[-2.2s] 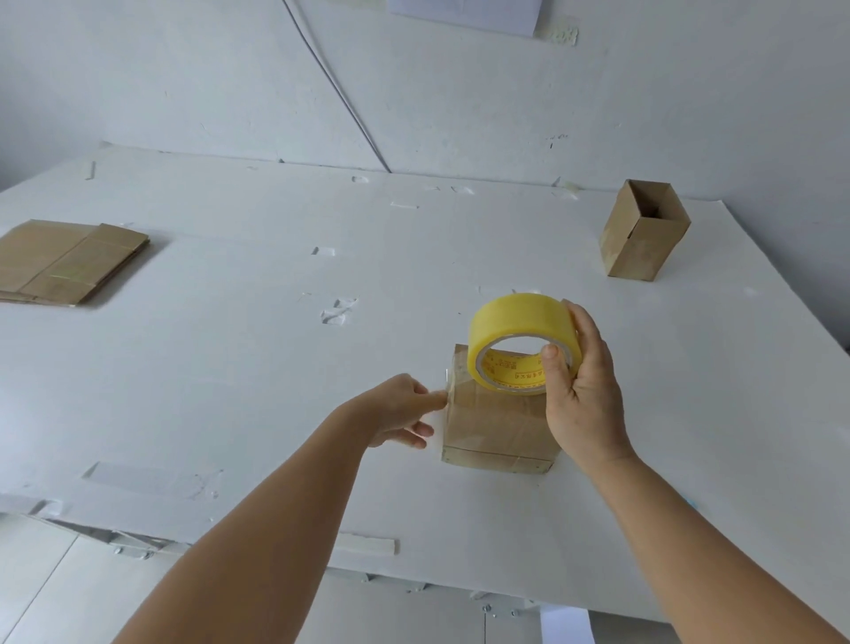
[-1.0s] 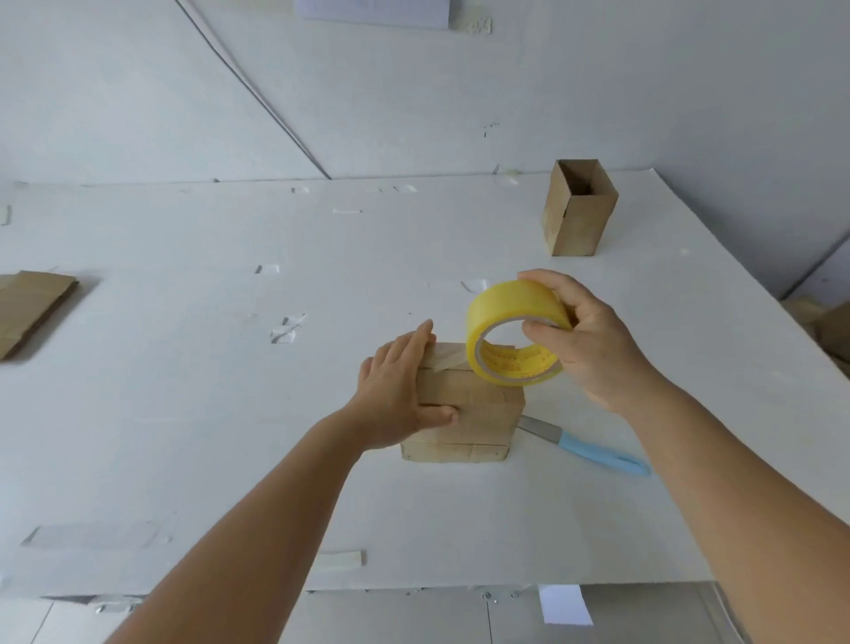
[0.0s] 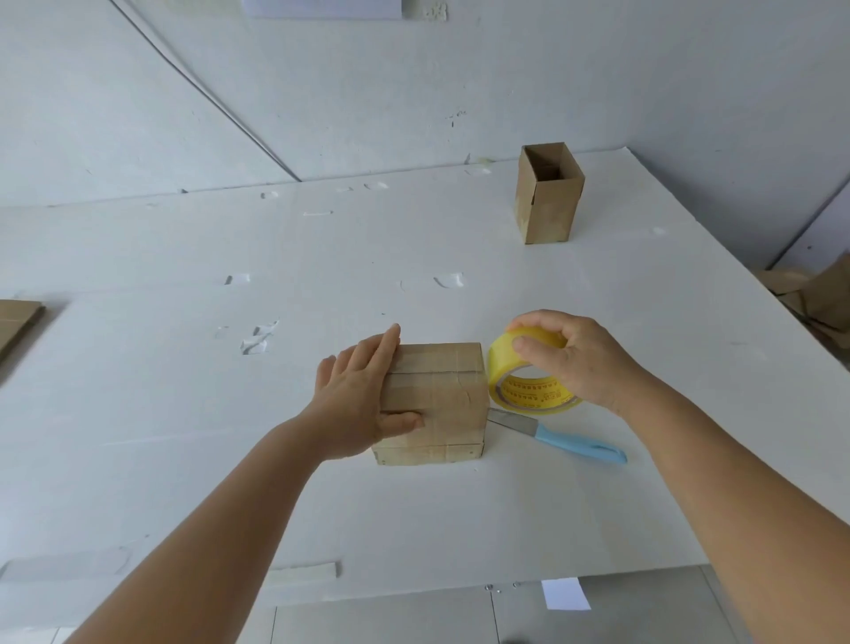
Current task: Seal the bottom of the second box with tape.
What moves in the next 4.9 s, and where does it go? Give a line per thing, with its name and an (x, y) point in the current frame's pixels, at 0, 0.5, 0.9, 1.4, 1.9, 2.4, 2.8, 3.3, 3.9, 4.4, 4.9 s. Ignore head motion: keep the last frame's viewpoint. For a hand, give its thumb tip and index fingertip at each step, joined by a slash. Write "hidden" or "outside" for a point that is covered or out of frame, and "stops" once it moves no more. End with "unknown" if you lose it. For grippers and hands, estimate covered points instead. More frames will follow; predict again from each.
yellow tape roll: (534, 372) (539, 370) (480, 388) (509, 394) (488, 372) (495, 337) (500, 335) (502, 340) (509, 341) (505, 322) (500, 321)
cardboard box with closed flaps: (430, 402) (426, 398) (375, 430) (368, 432) (380, 430) (387, 430) (387, 434) (388, 440) (388, 443) (393, 440) (396, 443)
knife with blue handle: (555, 437) (555, 437) (555, 437) (555, 437) (555, 437) (555, 437) (548, 434) (559, 435) (501, 409) (525, 433) (546, 450)
left hand: (425, 414)/(397, 319) (515, 410)/(496, 317) (453, 418)/(429, 340) (450, 419)/(425, 342) (467, 377)/(466, 368) (465, 357)/(478, 352) (469, 359)/(477, 351) (469, 358)/(478, 350) (476, 360)/(481, 347) (478, 348)/(478, 334) (478, 345)/(477, 334)
right hand: (509, 341)/(501, 331) (507, 340)/(504, 331) (466, 354)/(450, 356) (470, 375)/(459, 375) (469, 332)/(453, 348) (497, 315)/(510, 291) (541, 438)/(542, 423) (549, 426)/(564, 445) (518, 404)/(511, 409) (498, 414)/(509, 424) (451, 367)/(446, 390)

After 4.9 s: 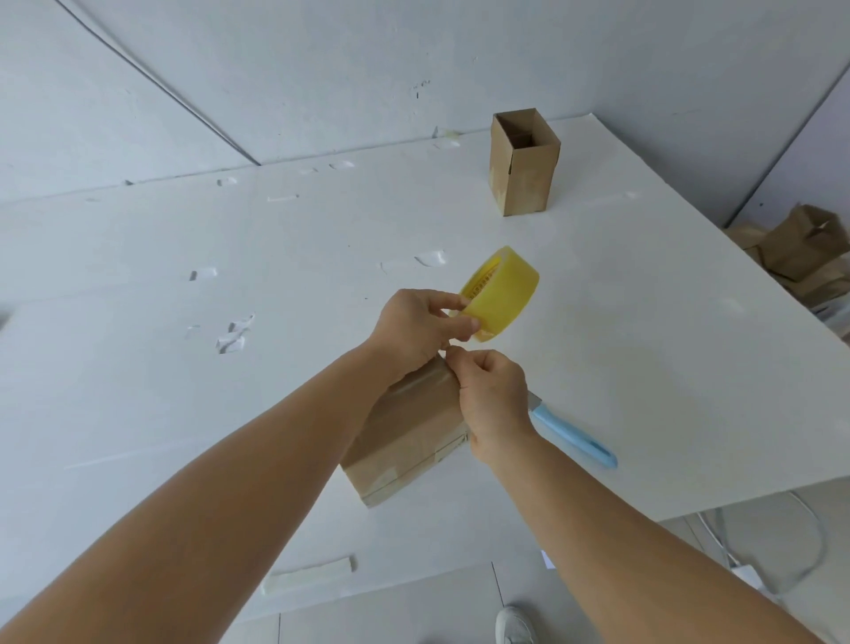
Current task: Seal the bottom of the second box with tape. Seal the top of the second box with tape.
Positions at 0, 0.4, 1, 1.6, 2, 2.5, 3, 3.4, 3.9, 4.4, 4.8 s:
yellow tape roll: (498, 293) (418, 246) (391, 281) (392, 278) (418, 253) (443, 289) (483, 312) (442, 282) (377, 305) (345, 289) (426, 244)
cardboard box with closed flaps: (405, 429) (395, 423) (393, 426) (398, 424) (398, 424) (398, 424) (398, 424) (398, 424) (400, 410) (420, 393) (421, 394)
left hand: (477, 320)/(475, 309) (416, 270)/(419, 267) (384, 320)/(382, 306) (382, 317)/(378, 302) (399, 295)/(401, 279) (395, 302)/(411, 270) (418, 284)/(416, 299) (363, 266)/(373, 282) (313, 325)/(330, 334) (302, 329)/(318, 333) (355, 261)/(362, 279)
right hand: (450, 345)/(447, 370) (448, 354)/(447, 374) (447, 383)/(445, 387) (469, 339)/(454, 349) (450, 198)/(445, 185) (419, 274)/(450, 264) (478, 271)/(492, 284) (451, 268)/(470, 230) (416, 370)/(463, 330) (418, 323)/(434, 288) (430, 256)/(429, 199)

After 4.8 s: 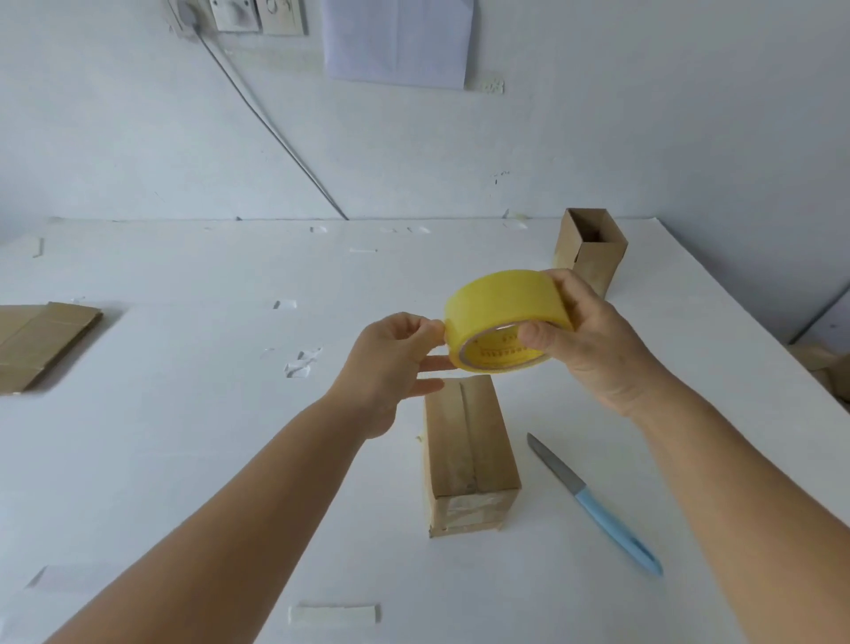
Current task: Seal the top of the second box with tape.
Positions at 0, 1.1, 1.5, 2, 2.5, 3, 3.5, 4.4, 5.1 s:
yellow tape roll: (509, 320) (554, 396) (547, 398) (532, 417) (527, 420) (531, 418) (562, 418) (566, 406) (580, 393)
cardboard box with closed flaps: (470, 454) (470, 454) (470, 454) (470, 454) (463, 455) (467, 469) (466, 464) (469, 466) (472, 475)
knife with blue handle: (594, 506) (594, 506) (594, 506) (594, 506) (594, 506) (594, 506) (594, 506) (594, 506) (592, 486)
left hand: (441, 323)/(444, 339) (405, 372)/(393, 363) (402, 380)/(392, 371) (423, 398)/(418, 404) (438, 373)/(425, 358) (520, 447)/(493, 368) (517, 436)/(493, 367) (547, 415)/(554, 409) (543, 400)/(554, 398)
right hand: (518, 333)/(518, 285) (517, 349)/(551, 371) (511, 357)/(546, 377) (503, 378)/(533, 398) (500, 379)/(529, 402) (516, 382)/(531, 406) (519, 390)/(551, 403) (556, 350)/(566, 384) (592, 479)/(583, 488)

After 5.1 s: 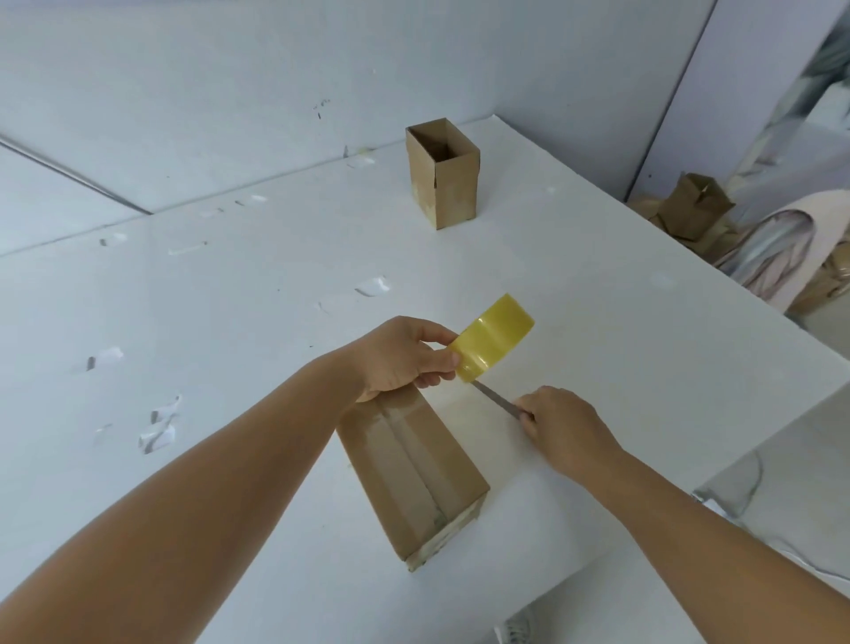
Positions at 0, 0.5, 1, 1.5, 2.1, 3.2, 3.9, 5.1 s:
yellow tape roll: (490, 337) (488, 330) (486, 327) (471, 303) (424, 256) (315, 262) (441, 360) (518, 404)
cardboard box with closed flaps: (413, 471) (420, 469) (424, 467) (419, 458) (416, 457) (402, 425) (394, 453) (394, 453)
knife with blue handle: (529, 417) (538, 406) (556, 410) (541, 430) stops
left hand: (457, 360)/(467, 353) (462, 357)/(461, 338) (463, 350)/(464, 333) (451, 346)/(447, 320) (428, 299)/(424, 285) (338, 310)/(334, 291) (379, 400)/(379, 416) (335, 467)/(313, 454)
right hand: (526, 409)/(521, 420) (524, 387)/(551, 415) (497, 386)/(504, 401) (452, 378)/(459, 398) (413, 372)/(427, 393) (393, 337)/(384, 345) (466, 302)/(448, 313) (452, 385)/(488, 380)

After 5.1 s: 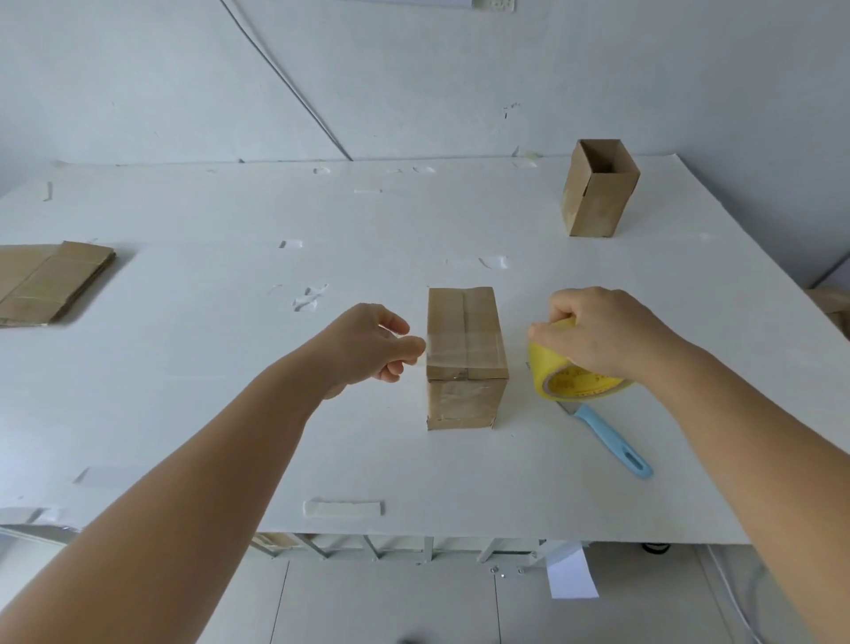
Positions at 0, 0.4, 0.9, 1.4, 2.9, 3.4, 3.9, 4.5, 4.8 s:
yellow tape roll: (578, 363) (561, 368) (546, 385) (538, 384) (539, 375) (557, 371) (558, 355) (582, 330) (581, 329)
left hand: (421, 346)/(409, 335) (415, 350)/(402, 340) (422, 366)/(415, 368) (410, 347)/(410, 356) (504, 391)/(521, 333) (516, 399)/(522, 329) (537, 363)/(539, 357) (549, 347)/(559, 343) (550, 344)/(560, 339)
right hand: (529, 326)/(560, 336) (520, 336)/(553, 345) (510, 352)/(536, 366) (504, 349)/(525, 362) (527, 338)/(550, 369) (536, 326)/(576, 355) (533, 307)/(566, 343) (579, 404)/(588, 401) (585, 417)/(587, 418)

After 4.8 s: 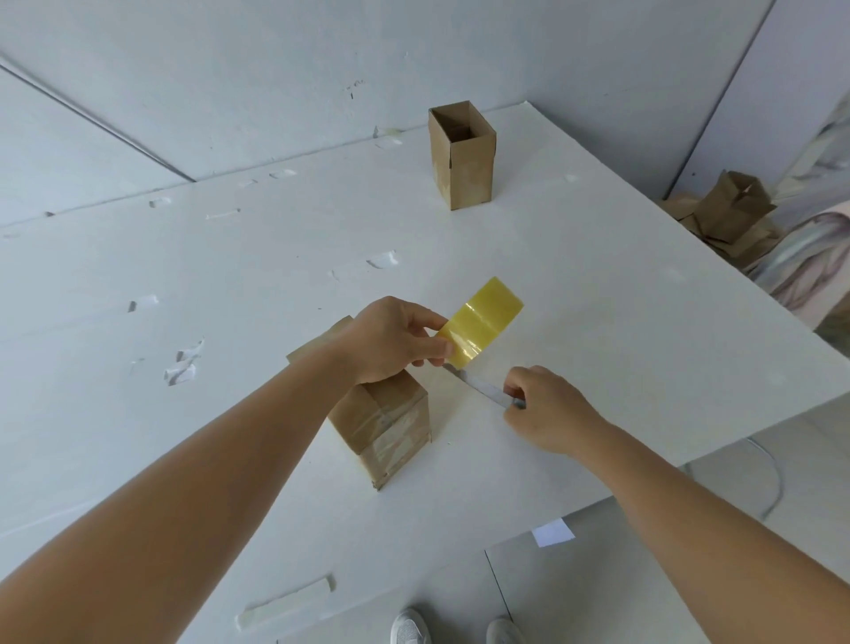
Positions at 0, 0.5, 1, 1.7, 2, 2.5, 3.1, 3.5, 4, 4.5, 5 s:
yellow tape roll: (479, 321) (483, 311) (481, 299) (479, 302) (452, 259) (365, 295) (368, 282) (398, 276) (442, 319) (503, 374) (503, 374)
knife with blue handle: (517, 404) (511, 389) (514, 413) hidden hidden hidden (504, 439) stops
left hand: (454, 346)/(463, 338) (455, 340)/(461, 327) (452, 340)/(459, 323) (459, 333)/(456, 320) (441, 294)/(443, 285) (373, 340)/(377, 325) (373, 326)/(378, 304) (387, 304)/(402, 300) (385, 350)/(372, 332) (405, 440)/(328, 349) (374, 429)/(288, 387)
right hand: (512, 401)/(514, 401) (507, 371)/(540, 398) (500, 396)/(507, 405) (416, 356)/(418, 383) (420, 361)/(428, 384) (420, 368)/(428, 394) (387, 323)/(380, 304) (398, 287)/(405, 306) (442, 305)/(460, 327) (434, 362)/(441, 341) (414, 403)/(394, 377)

